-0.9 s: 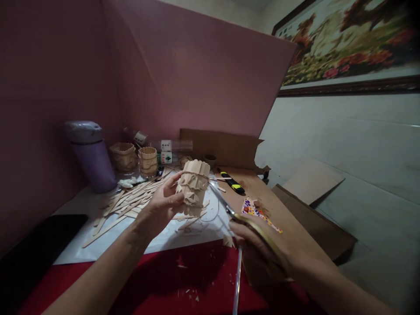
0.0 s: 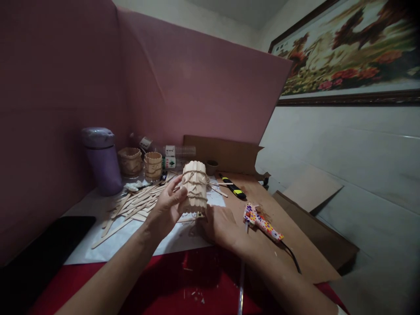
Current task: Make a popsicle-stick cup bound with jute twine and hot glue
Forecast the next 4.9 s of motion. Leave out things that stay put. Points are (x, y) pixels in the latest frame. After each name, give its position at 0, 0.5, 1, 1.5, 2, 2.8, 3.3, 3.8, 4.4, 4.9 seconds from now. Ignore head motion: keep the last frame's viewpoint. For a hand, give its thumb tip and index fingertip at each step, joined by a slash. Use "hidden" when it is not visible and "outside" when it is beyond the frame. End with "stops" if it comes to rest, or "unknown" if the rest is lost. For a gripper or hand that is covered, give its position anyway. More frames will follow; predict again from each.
twine-bound popsicle-stick cup: (194, 188) (193, 187) (205, 187) (212, 182) (210, 183) (196, 195) (197, 199) (198, 192) (199, 184) (193, 185)
left hand: (191, 187)/(188, 175) (199, 195)/(180, 173) (186, 184)/(183, 179) (183, 185)/(183, 190) (184, 183)/(179, 198) (189, 184)/(179, 177) (192, 186)/(181, 177) (190, 184)/(189, 192) (205, 196)/(200, 193) (202, 197)/(192, 192)
right hand: (202, 219)/(204, 216) (204, 200)/(200, 192) (201, 204)/(204, 188) (208, 199)/(224, 179) (209, 197)/(218, 181) (202, 212)/(205, 189) (199, 214)/(203, 188) unknown

